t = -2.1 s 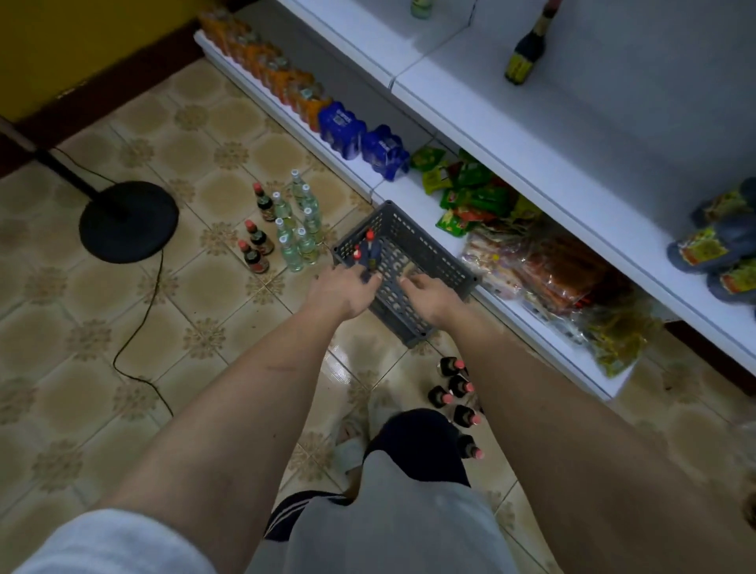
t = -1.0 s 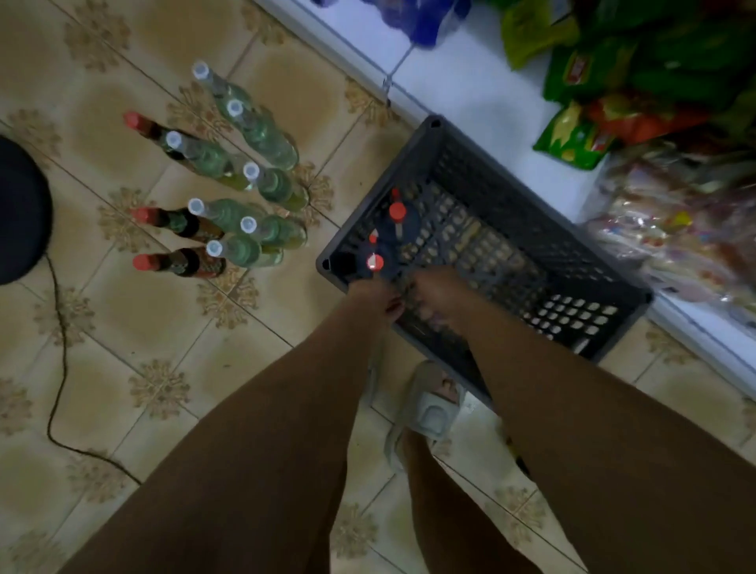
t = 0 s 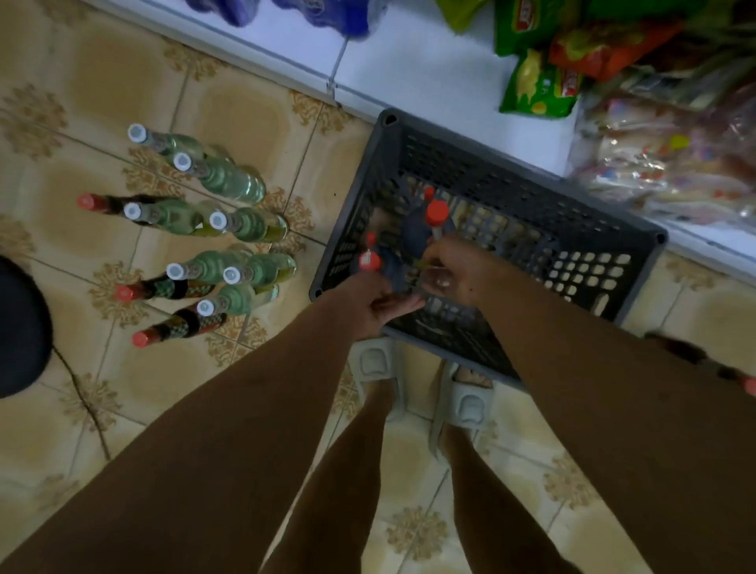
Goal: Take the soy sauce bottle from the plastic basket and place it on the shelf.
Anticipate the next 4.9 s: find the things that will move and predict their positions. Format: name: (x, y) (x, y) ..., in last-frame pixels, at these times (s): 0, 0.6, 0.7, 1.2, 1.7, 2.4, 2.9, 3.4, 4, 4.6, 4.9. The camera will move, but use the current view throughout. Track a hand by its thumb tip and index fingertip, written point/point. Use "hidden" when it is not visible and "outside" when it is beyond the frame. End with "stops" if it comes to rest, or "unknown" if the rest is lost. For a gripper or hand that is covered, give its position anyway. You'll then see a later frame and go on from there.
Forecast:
large soy sauce jug with red cap: (379, 270) (492, 261) (554, 259) outside hidden hidden hidden hidden hidden hidden hidden
large soy sauce jug with red cap: (426, 231) (592, 294) (638, 299) outside hidden hidden hidden hidden hidden hidden hidden
left hand: (396, 299)/(396, 279) (513, 255)/(487, 279) (565, 244)/(548, 279) unknown
right hand: (429, 269)/(431, 251) (577, 325)/(596, 317) (628, 307)/(642, 305) outside unknown

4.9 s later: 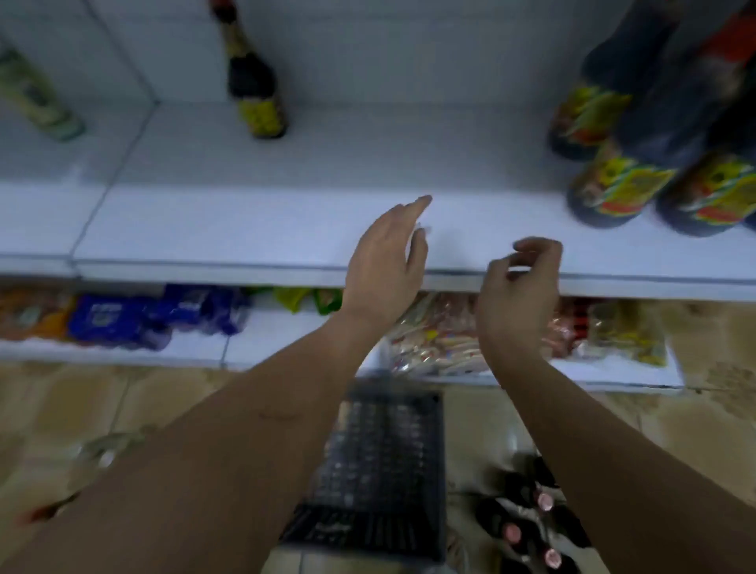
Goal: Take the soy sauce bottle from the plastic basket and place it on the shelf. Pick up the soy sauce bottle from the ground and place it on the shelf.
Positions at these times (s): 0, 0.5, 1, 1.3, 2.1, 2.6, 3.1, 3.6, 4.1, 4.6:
left hand: (418, 230)/(424, 197) (94, 433)/(100, 397) outside outside outside (175, 540)/(170, 527) (414, 532)/(414, 521) outside outside outside
right hand: (510, 260)/(518, 245) (184, 407)/(178, 404) (126, 545)/(118, 560) (107, 572)/(115, 568) (142, 550)/(142, 528) (195, 544)/(194, 557) (447, 547)/(452, 556) outside outside outside

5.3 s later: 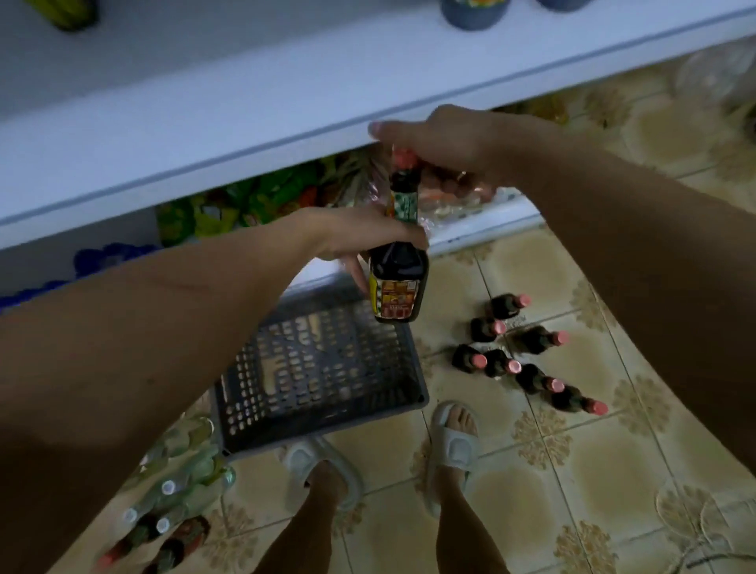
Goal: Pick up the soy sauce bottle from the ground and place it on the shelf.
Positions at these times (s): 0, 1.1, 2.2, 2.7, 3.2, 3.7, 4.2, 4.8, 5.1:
small soy sauce bottle with yellow label: (398, 258) (83, 16) outside outside stops
small soy sauce bottle with yellow label: (469, 359) (469, 359) (469, 359) (469, 359) (469, 359) (469, 359) (469, 359) (471, 353) (469, 338)
small soy sauce bottle with yellow label: (500, 363) (500, 363) (500, 363) (500, 363) (500, 363) (500, 363) (500, 363) (508, 364) (515, 360)
left hand: (427, 243)/(412, 247) outside outside (61, 86)/(44, 90) (360, 282)/(365, 271) (463, 358)/(466, 351) (476, 375)/(476, 353) (479, 355)/(470, 340) (478, 326)/(461, 318)
right hand: (374, 108)/(404, 162) outside outside outside/(81, 16) (368, 254)/(363, 272) (484, 373)/(490, 391) (499, 371)/(510, 358) (512, 363)/(517, 357) (530, 347)/(536, 350)

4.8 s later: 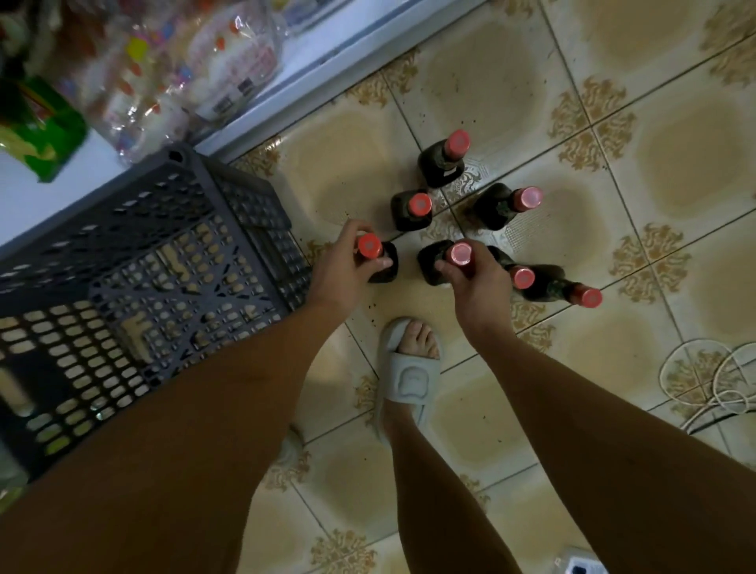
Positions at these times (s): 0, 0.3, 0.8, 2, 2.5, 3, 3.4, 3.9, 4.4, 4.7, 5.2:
small soy sauce bottle with yellow label: (378, 258) (345, 241) (235, 180) hidden hidden hidden hidden hidden hidden hidden hidden
small soy sauce bottle with yellow label: (442, 260) (436, 262) (390, 189) hidden hidden hidden hidden hidden hidden hidden hidden
left hand: (388, 260)/(371, 237) (351, 215)/(316, 207) (195, 24)/outside unknown
right hand: (443, 260)/(453, 247) (453, 233)/(469, 235) (372, 27)/(419, 57) unknown

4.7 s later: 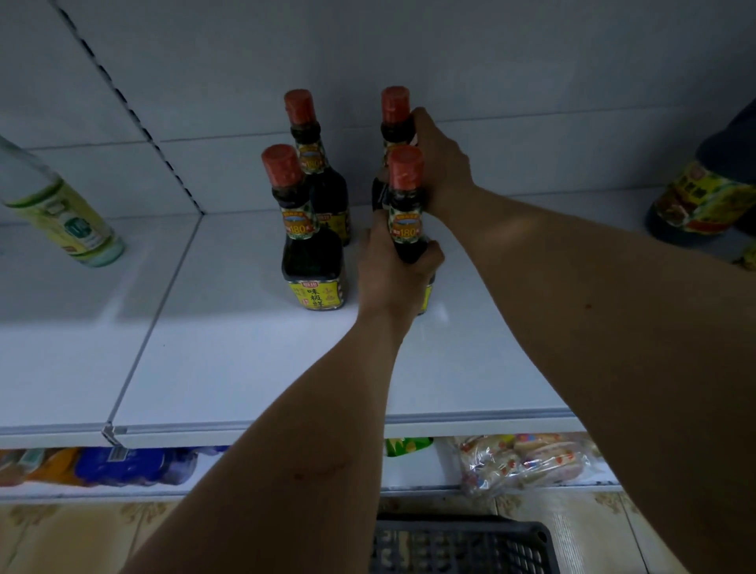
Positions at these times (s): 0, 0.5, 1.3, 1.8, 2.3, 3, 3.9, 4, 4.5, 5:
small soy sauce bottle with yellow label: (409, 243) (399, 239) hidden hidden hidden hidden (390, 244) stops
small soy sauce bottle with yellow label: (393, 142) (388, 175) stops
small soy sauce bottle with yellow label: outside outside outside outside outside outside (730, 490) (719, 433) (547, 300) (501, 276)
small soy sauce bottle with yellow label: outside outside outside outside outside outside outside outside (671, 313) (596, 279)
left hand: (429, 251)/(411, 235) (461, 279)/(388, 233) outside outside outside outside outside outside (630, 184)/(622, 192) (558, 182)/(550, 188)
right hand: (385, 160)/(399, 149) (536, 249)/(526, 233) outside outside outside outside outside outside outside (633, 176)/(733, 155)

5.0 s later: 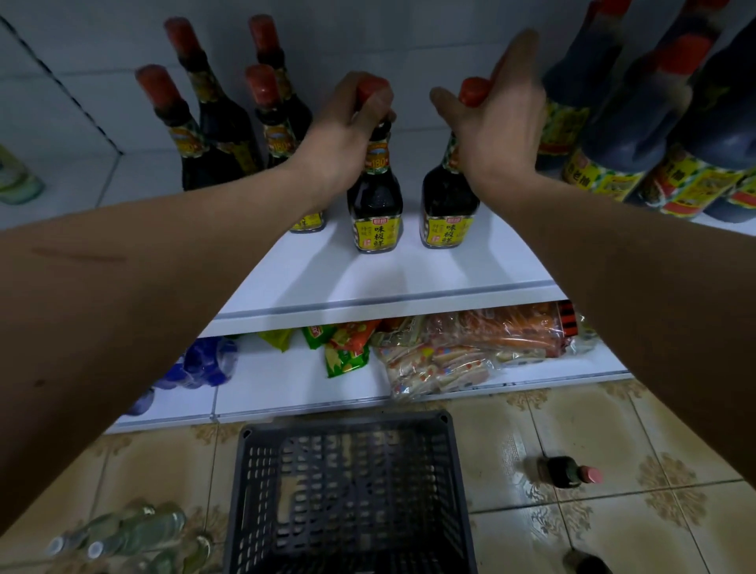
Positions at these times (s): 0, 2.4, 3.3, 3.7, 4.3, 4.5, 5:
small soy sauce bottle with yellow label: (451, 189) (397, 153) stops
small soy sauce bottle with yellow label: (568, 472) (568, 472) (568, 472) (573, 474) (588, 488) (589, 477) (558, 415)
small soy sauce bottle with yellow label: (591, 565) (591, 565) (591, 565) outside (643, 561) (649, 535) (687, 456)

